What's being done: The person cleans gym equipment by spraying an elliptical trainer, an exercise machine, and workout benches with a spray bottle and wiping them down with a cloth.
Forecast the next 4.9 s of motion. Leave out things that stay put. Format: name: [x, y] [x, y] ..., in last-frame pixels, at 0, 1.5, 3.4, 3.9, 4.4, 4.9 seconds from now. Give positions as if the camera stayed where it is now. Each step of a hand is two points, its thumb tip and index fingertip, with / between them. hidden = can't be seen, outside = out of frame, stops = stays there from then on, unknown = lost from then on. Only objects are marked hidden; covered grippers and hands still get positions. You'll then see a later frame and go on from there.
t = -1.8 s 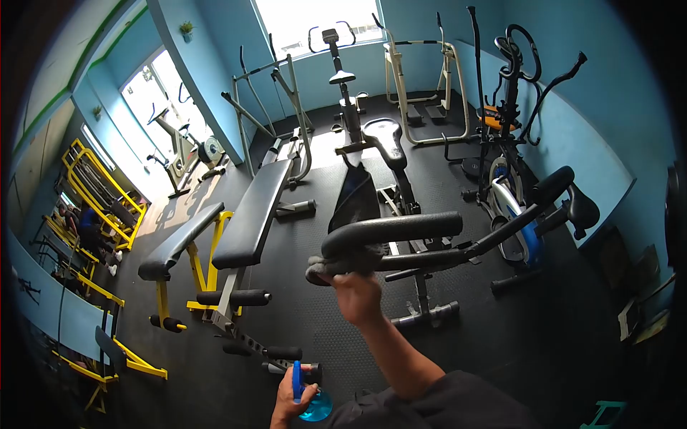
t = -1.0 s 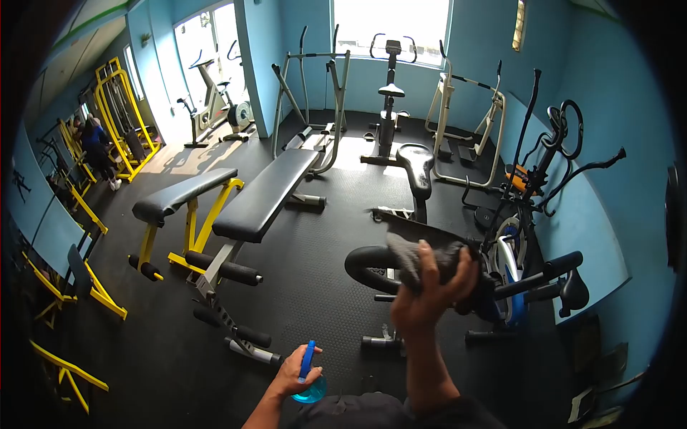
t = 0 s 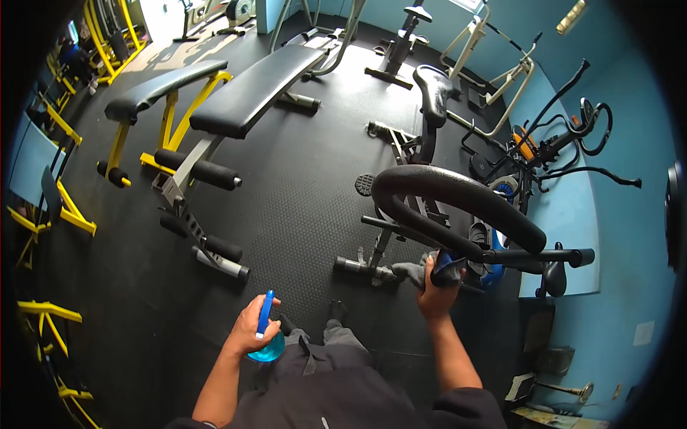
teal spray bottle with blue trigger: [265, 335] outside [222, 302] [226, 166] [201, 115] [242, 61]
blue and gray cleaning cloth: [432, 271] outside [241, 251] [254, 130] [256, 21] [266, 3]
left hand: [277, 324]/[275, 304] outside [232, 310]/[258, 293] [239, 163]/[251, 143] [209, 107]/[208, 102] [250, 61]/[235, 55]
right hand: [426, 279]/[429, 260] outside [239, 257]/[241, 245] [253, 134]/[253, 137] [238, 32]/[239, 42] [245, 10]/[247, 10]

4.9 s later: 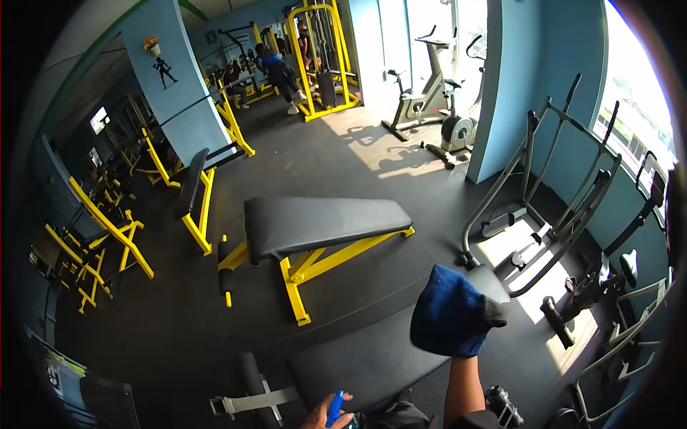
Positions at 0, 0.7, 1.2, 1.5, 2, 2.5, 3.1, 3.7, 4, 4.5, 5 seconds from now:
teal spray bottle with blue trigger: [338, 415] [476, 337] [497, 319] [503, 315] [499, 307] [503, 308] [493, 311] [491, 316] [488, 319] [485, 334] [470, 342]
blue and gray cleaning cloth: [454, 313] [535, 296] [542, 313] [512, 321] [481, 277] [477, 273] [466, 275] [489, 291] [475, 306] [478, 318] [470, 318]
left hand: [352, 415]/[342, 393] [484, 335]/[481, 320] [501, 316]/[499, 312] [506, 312]/[503, 308] [501, 305]/[496, 299] [504, 306]/[499, 301] [498, 310]/[490, 304] [493, 314]/[487, 308] [490, 317]/[482, 311] [487, 332]/[481, 327] [471, 338]/[466, 334]
right hand: [408, 317]/[421, 299] [528, 289]/[531, 281] [533, 309]/[534, 306] [504, 315]/[505, 316] [482, 276]/[482, 269] [479, 270]/[479, 271] [463, 277]/[463, 280] [479, 292]/[486, 281] [469, 312]/[467, 298] [477, 325]/[471, 314] [468, 325]/[468, 309]

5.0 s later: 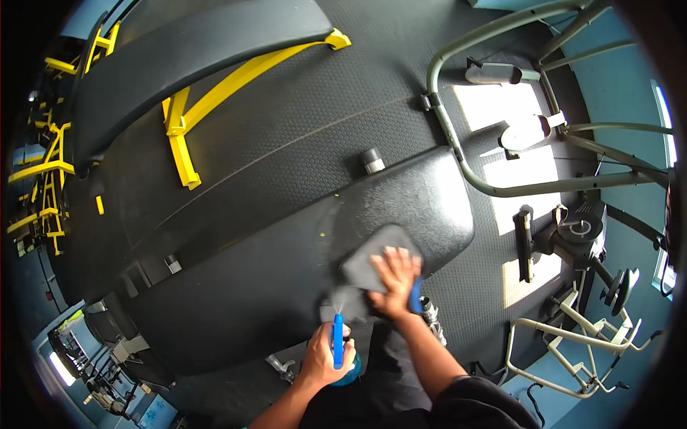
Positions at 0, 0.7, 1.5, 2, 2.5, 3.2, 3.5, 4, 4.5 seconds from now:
teal spray bottle with blue trigger: [341, 356] [279, 376] [251, 376] [217, 374] [240, 391] [245, 412] [236, 413] [211, 410] [187, 397]
blue and gray cleaning cloth: [380, 270] [367, 227] [327, 302] [304, 336] [286, 333] [240, 265] [270, 341] [246, 360] [217, 351]
left hand: [350, 344]/[342, 333] [290, 368]/[284, 356] [260, 368]/[254, 358] [225, 367]/[216, 353] [248, 384]/[240, 369] [245, 403]/[236, 392] [234, 402]/[223, 392] [210, 402]/[206, 392] [188, 391]/[180, 380]
right hand: [373, 282]/[379, 251] [353, 223]/[367, 200] [322, 306]/[326, 278] [302, 342]/[290, 316] [287, 339]/[276, 310] [233, 277]/[221, 253] [284, 353]/[252, 338] [252, 361]/[229, 347] [226, 358]/[201, 341]

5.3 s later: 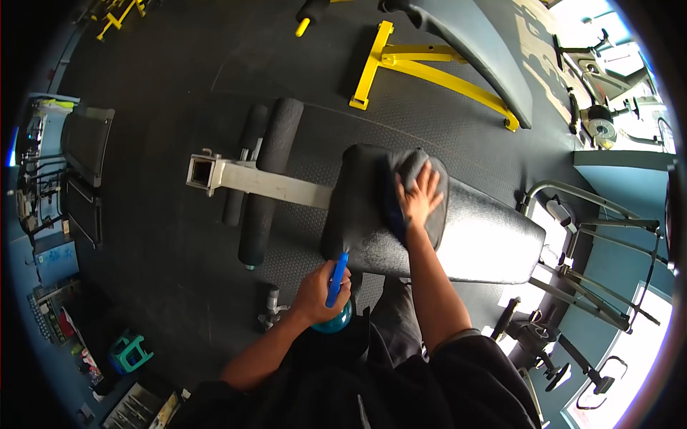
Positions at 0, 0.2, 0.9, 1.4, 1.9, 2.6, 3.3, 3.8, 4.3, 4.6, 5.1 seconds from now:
teal spray bottle with blue trigger: [334, 304] [328, 302] [311, 301] [301, 322] [311, 310] [467, 283] [531, 264] [542, 264] [539, 285] [527, 293] [455, 329]
blue and gray cleaning cloth: [416, 197] [363, 238] [361, 256] [355, 153] [351, 238] [490, 193] [534, 217] [545, 240] [519, 284] [526, 282] [499, 285]
left hand: [348, 289]/[345, 272] [343, 288]/[338, 271] [324, 288]/[314, 268] [311, 308]/[301, 291] [328, 299]/[318, 275] [475, 276]/[466, 261] [531, 265]/[531, 254] [541, 264]/[541, 255] [538, 287]/[539, 279] [526, 294]/[528, 286] [461, 325]/[465, 313]
right hand: [390, 193]/[400, 175] [343, 250]/[333, 228] [333, 286]/[319, 262] [345, 155]/[347, 147] [356, 223]/[364, 212] [497, 198]/[494, 199] [533, 220]/[529, 218] [550, 237]/[546, 236] [524, 279]/[519, 281] [523, 281]/[519, 280] [502, 279]/[495, 280]

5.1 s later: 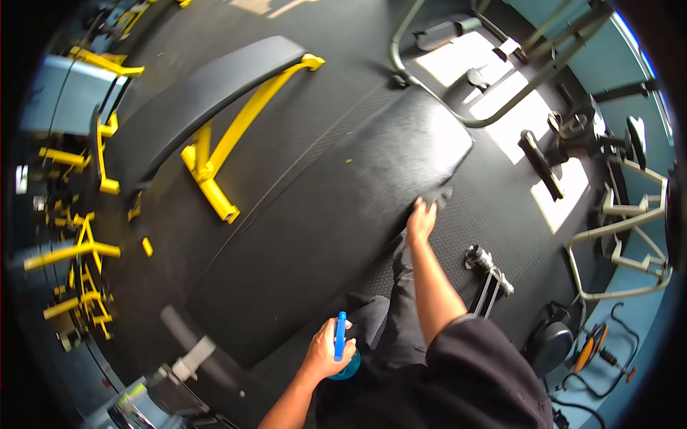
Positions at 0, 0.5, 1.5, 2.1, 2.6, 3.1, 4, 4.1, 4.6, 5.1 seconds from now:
teal spray bottle with blue trigger: [342, 354] [294, 395] [280, 422] [233, 416] [210, 417] [204, 414] [201, 420] [199, 422] [186, 414] [176, 401]
blue and gray cleaning cloth: [433, 202] [374, 268] [247, 373] [183, 361] [195, 355] [187, 359] [238, 332] [234, 334] [195, 316] [190, 328]
left hand: [354, 341]/[346, 326] [296, 384]/[283, 375] [269, 415]/[262, 412] [224, 408]/[216, 401] [210, 413]/[203, 402] [204, 408]/[197, 400] [203, 417]/[197, 408] [201, 420]/[196, 411] [189, 414]/[183, 403] [180, 402]/[172, 390]
right hand: [419, 199]/[427, 201] [378, 235]/[386, 236] [263, 385]/[260, 375] [198, 371]/[184, 358] [208, 369]/[203, 358] [196, 375]/[201, 368] [233, 341]/[235, 335] [232, 340]/[232, 334] [196, 325]/[204, 319] [191, 339]/[200, 334]

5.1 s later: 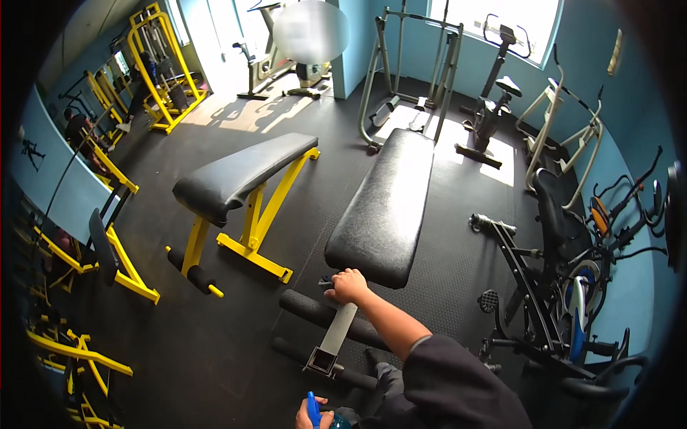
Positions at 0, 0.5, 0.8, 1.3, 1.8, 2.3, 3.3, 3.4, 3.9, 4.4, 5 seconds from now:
teal spray bottle with blue trigger: [325, 417] outside outside outside [283, 415] [223, 377] [220, 371] [220, 375] [234, 412] [242, 419] [209, 402]
blue and gray cleaning cloth: [328, 285] [330, 341] [333, 340] [346, 335] [325, 326] [331, 338] [262, 369] [258, 376] [335, 374] [301, 372] [303, 365]
left hand: [333, 413]/[316, 396] outside/[277, 423] outside/[265, 424] [290, 428]/[288, 414] [299, 412]/[300, 395] [232, 381]/[239, 367] [232, 375]/[242, 364] [232, 378]/[242, 368] [248, 413]/[253, 400] [256, 420]/[261, 407] [215, 411]/[219, 399]
right hand: [331, 300]/[339, 293] [326, 350]/[332, 335] [337, 350]/[336, 346] [339, 347]/[343, 338] [313, 347]/[319, 343] [307, 352]/[316, 345] [269, 378]/[278, 379] [269, 384]/[277, 386] [315, 371]/[335, 374] [310, 365]/[323, 363] [308, 361]/[320, 367]

